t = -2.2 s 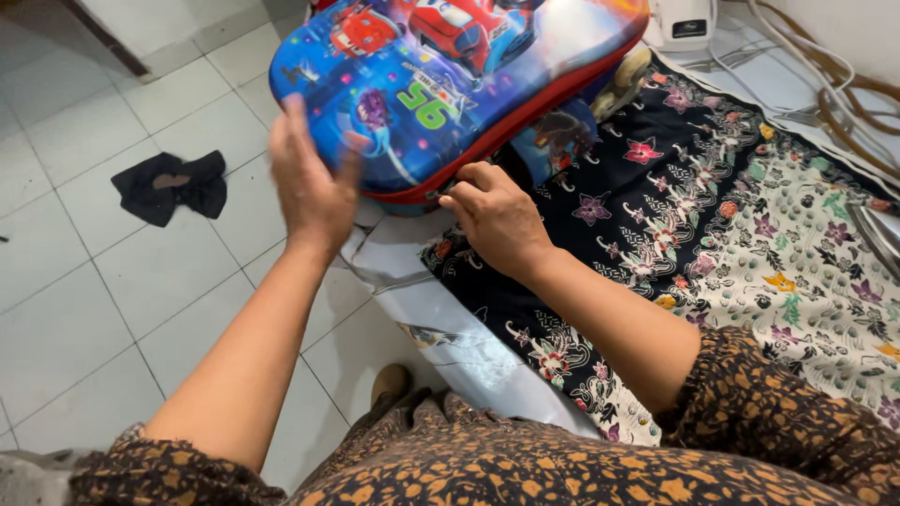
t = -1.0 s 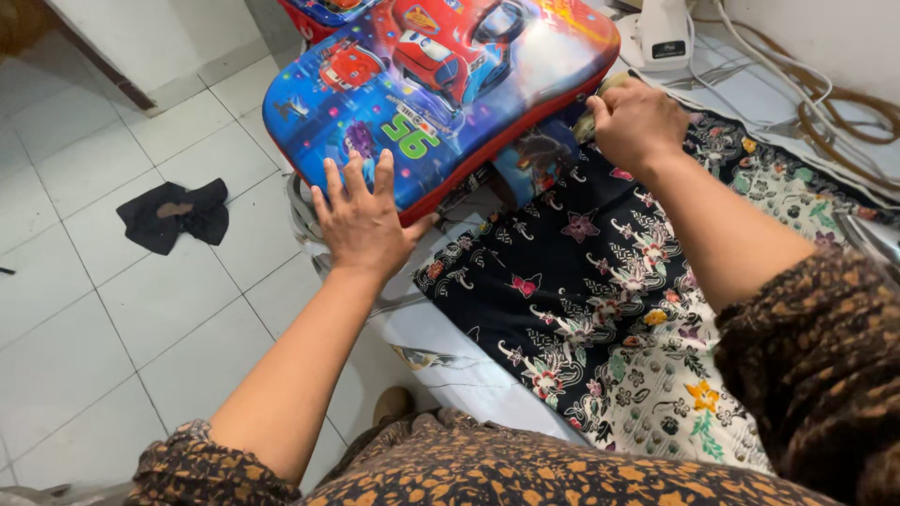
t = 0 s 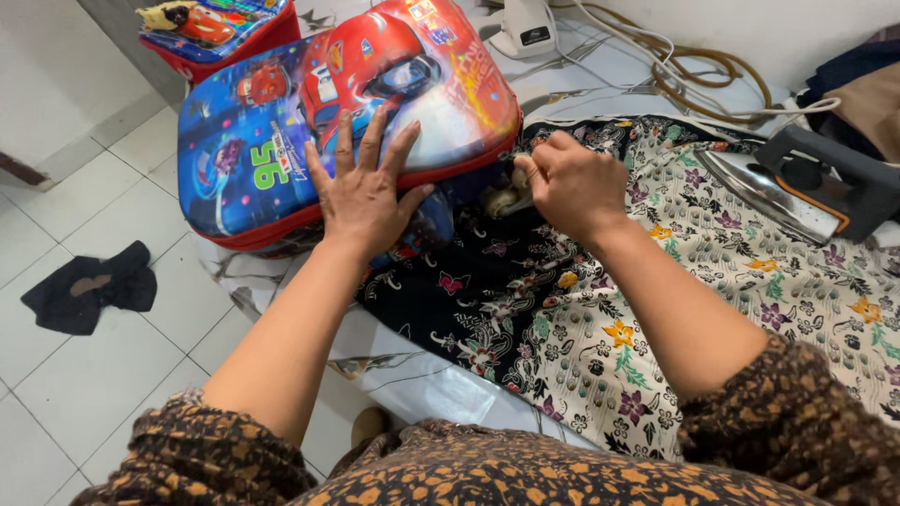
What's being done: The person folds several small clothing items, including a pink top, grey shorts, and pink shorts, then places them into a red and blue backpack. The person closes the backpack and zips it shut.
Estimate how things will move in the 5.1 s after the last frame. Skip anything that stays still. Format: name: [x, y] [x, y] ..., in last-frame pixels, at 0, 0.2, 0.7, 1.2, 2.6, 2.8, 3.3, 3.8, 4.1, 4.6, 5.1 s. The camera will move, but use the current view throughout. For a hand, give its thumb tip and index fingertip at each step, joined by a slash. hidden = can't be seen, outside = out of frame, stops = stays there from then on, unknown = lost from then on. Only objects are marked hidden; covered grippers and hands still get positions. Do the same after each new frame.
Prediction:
large red and blue Cars backpack: [352, 126] [358, 122] [352, 125] [359, 95] [426, 77] stops
small red and blue Cars lunch bag: [225, 31] [225, 31] [225, 31] [225, 31] [177, 8] [205, 16] outside outside [418, 117] [593, 354] [736, 386]
small yellow spotted toy: [165, 15] [165, 15] [165, 15] [165, 15] outside outside outside [205, 61] stops
left hand: [429, 193]/[413, 128] [434, 193]/[419, 128] [247, 137]/[204, 104] [256, 151]/[263, 175] [149, 1]/outside [163, 15]/outside outside [235, 9]/outside [338, 84]/[381, 65] [617, 311]/[582, 149] [842, 371]/[859, 236]
right hand: [516, 158]/[536, 173] [541, 122]/[558, 138] [479, 168]/[488, 192] [472, 115]/[489, 121] [224, 26]/[276, 40] [229, 28]/[253, 61] outside outside [417, 184]/[437, 149] [752, 470]/[877, 498] outside/[893, 274]

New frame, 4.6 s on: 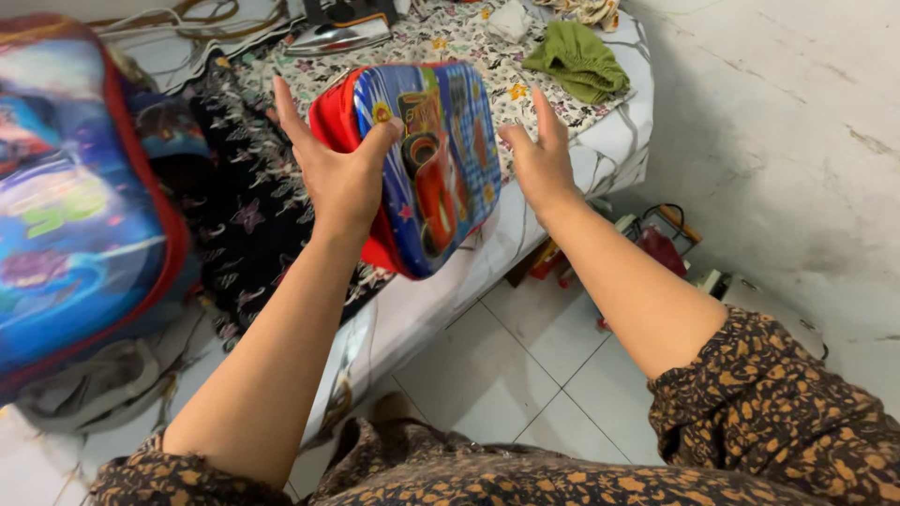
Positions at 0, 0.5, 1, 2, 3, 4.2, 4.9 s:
small red and blue Cars lunch bag: [415, 166] [470, 118] [447, 32] [364, 116] [331, 62] [325, 58] [340, 46]
left hand: [393, 125]/[268, 79] [473, 57]/[413, 13] outside [360, 133]/[272, 100] [267, 1]/[260, 4] outside/[172, 22] [185, 103]/[158, 77]
right hand: [507, 129]/[533, 90] [437, 1]/[439, 15] outside [393, 6]/[397, 22] outside [369, 18]/[355, 1] outside

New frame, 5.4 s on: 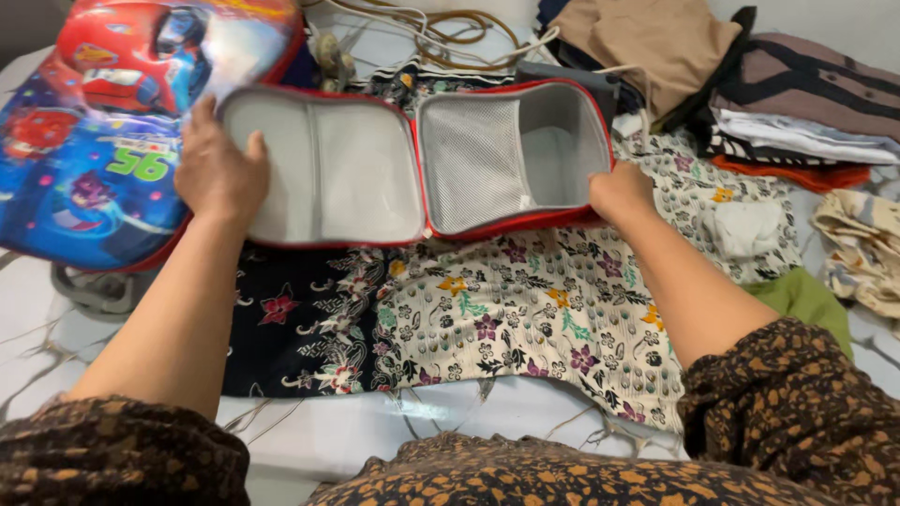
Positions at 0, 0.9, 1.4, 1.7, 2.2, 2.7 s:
small red and blue Cars lunch bag: [485, 162] [460, 154] [479, 149] stops
left hand: [259, 139]/[209, 101] [401, 148]/[381, 115] [438, 149]/[414, 122] [518, 154]/[520, 137] [778, 221]/[771, 170] [834, 222]/[822, 171]
right hand: [593, 175]/[600, 169] [476, 212]/[467, 242] [545, 213]/[520, 265] [664, 238]/[637, 261] outside outside

